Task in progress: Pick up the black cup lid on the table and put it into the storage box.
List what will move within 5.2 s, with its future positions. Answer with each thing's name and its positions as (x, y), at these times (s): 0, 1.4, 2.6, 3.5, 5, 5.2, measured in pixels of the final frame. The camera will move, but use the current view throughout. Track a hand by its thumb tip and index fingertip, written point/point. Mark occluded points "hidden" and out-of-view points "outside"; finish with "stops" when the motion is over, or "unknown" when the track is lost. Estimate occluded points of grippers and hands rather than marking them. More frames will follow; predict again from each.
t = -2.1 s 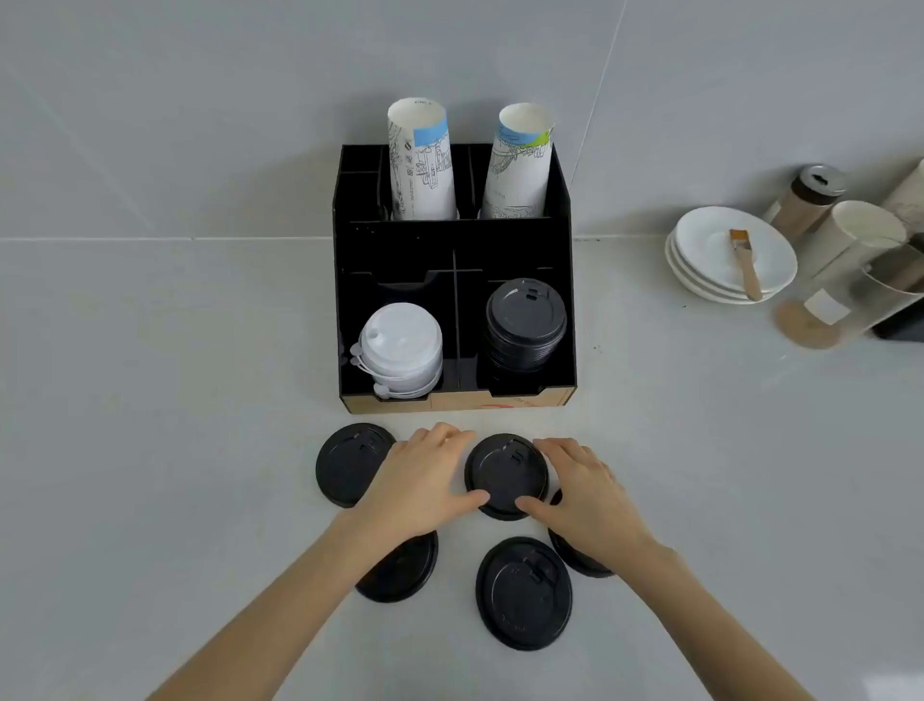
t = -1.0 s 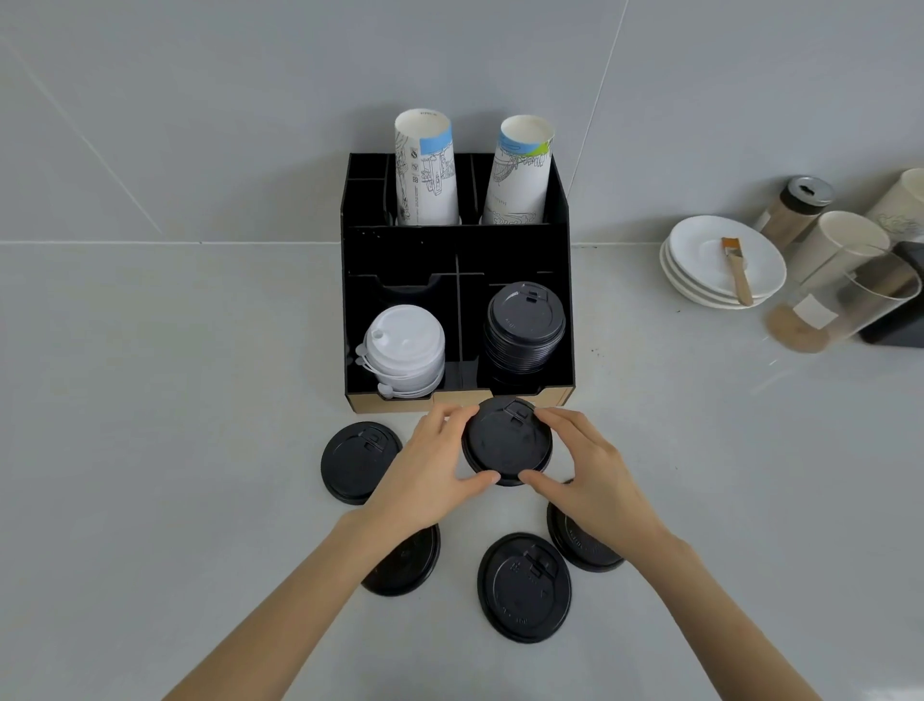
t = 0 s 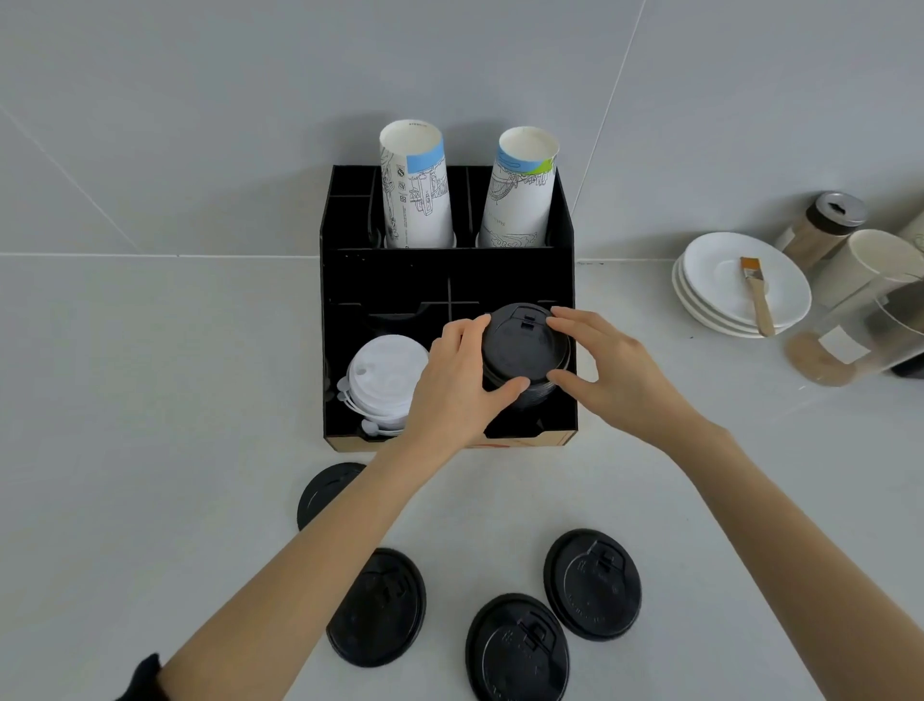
black cup lid: (592, 584) (592, 584) (585, 564) (533, 371) (526, 341) (527, 344)
left hand: (525, 376)/(489, 309) (528, 422)/(511, 358) (568, 588)/(563, 508) (519, 402)/(496, 327) (502, 381)/(486, 321) (495, 413)/(480, 349)
right hand: (553, 367)/(547, 313) (579, 440)/(585, 379) (596, 602)/(608, 526) (554, 403)/(559, 338) (545, 385)/(558, 327) (544, 414)/(557, 350)

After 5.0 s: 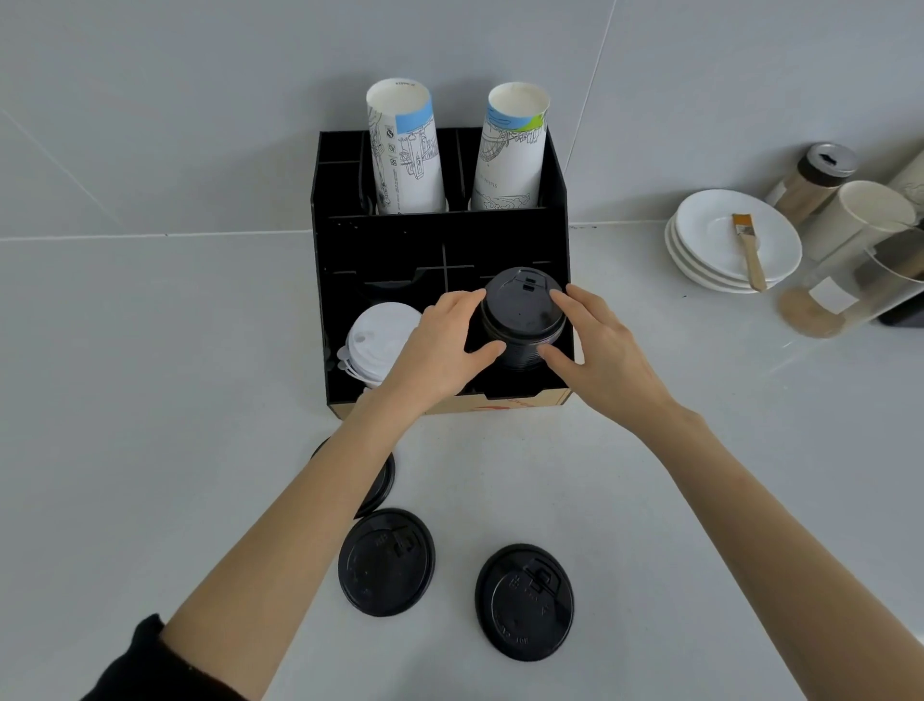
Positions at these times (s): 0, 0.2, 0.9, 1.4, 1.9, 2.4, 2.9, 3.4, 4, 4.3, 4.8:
black cup lid: (524, 601) (524, 601) (524, 601) (525, 604) (521, 597) (515, 529) (521, 405) (529, 314) (529, 298) stops
left hand: (501, 341)/(482, 283) (495, 372)/(478, 311) (508, 566)/(501, 487) (510, 636)/(508, 547) (511, 635)/(505, 540) (510, 561)/(492, 473) (519, 437)/(491, 356) (527, 340)/(501, 274) (523, 325)/(502, 266) (521, 322)/(500, 265) (516, 327)/(499, 273)
right hand: (543, 342)/(554, 285) (543, 369)/(554, 307) (549, 567)/(557, 489) (549, 650)/(557, 559) (547, 637)/(549, 555) (545, 562)/(546, 494) (546, 440)/(551, 374) (552, 341)/(559, 284) (543, 327)/(554, 275) stops

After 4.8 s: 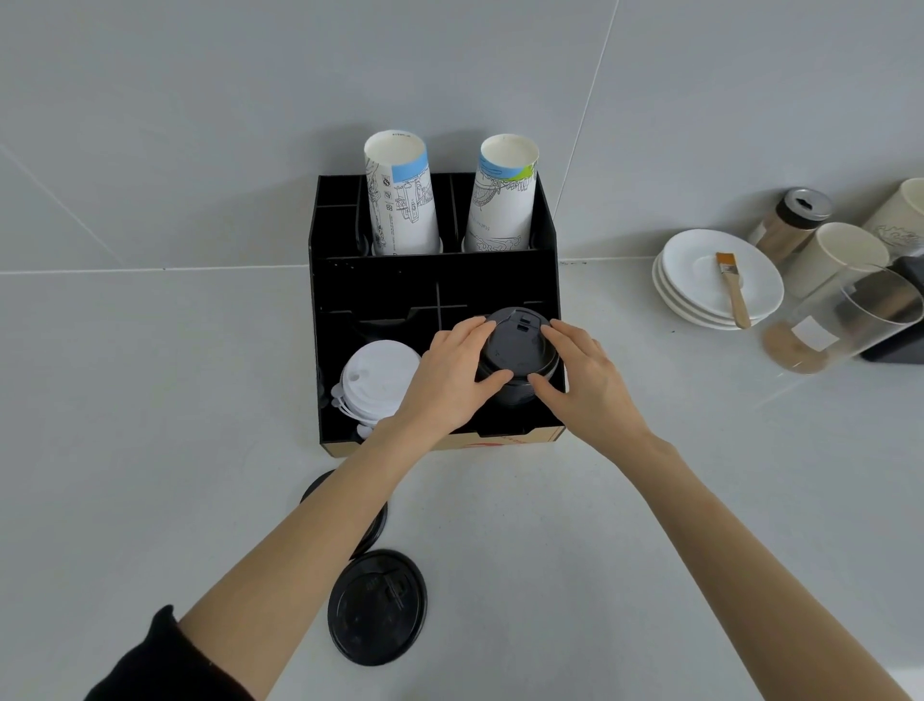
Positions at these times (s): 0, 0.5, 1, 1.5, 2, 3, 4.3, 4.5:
black cup lid: (377, 607) (377, 607) (377, 607) (375, 610) (379, 606) (461, 424) (520, 339) (520, 341)
left hand: (508, 367)/(492, 314) (443, 424)/(429, 370) (365, 556)/(347, 490) (363, 640)/(347, 558) (368, 640)/(352, 551) (464, 460)/(418, 393) (526, 371)/(479, 324) (522, 378)/(484, 327)
right hand: (531, 373)/(544, 323) (495, 423)/(505, 362) (413, 566)/(418, 494) (394, 643)/(397, 553) (402, 628)/(395, 547) (479, 459)/(490, 387) (537, 366)/(541, 312) (537, 370)/(544, 316)

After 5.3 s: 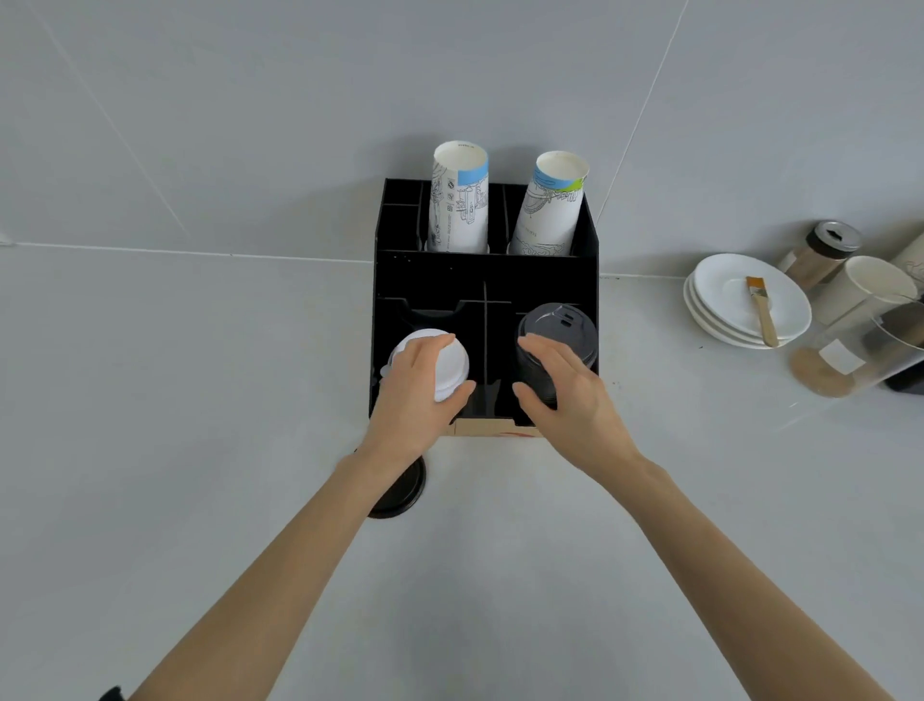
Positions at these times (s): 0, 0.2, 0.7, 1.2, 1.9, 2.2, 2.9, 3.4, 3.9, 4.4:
black cup lid: (387, 481) (387, 481) (387, 481) (382, 474) (408, 470) (449, 433) (549, 340) (559, 335) stops
left hand: (470, 380)/(450, 332) (421, 400)/(403, 353) (370, 482)/(344, 431) (373, 501)/(348, 444) (403, 502)/(380, 435) (446, 470)/(420, 403) (550, 372)/(515, 313) (560, 360)/(529, 305) (558, 357)/(527, 301) (561, 355)/(535, 297)
right hand: (517, 382)/(519, 335) (472, 418)/(467, 374) (410, 488)/(413, 438) (401, 493)/(403, 440) (430, 491)/(430, 434) (472, 461)/(475, 402) (571, 369)/(579, 315) (580, 363)/(590, 314) (576, 356)/(589, 310) (579, 359)/(592, 317)

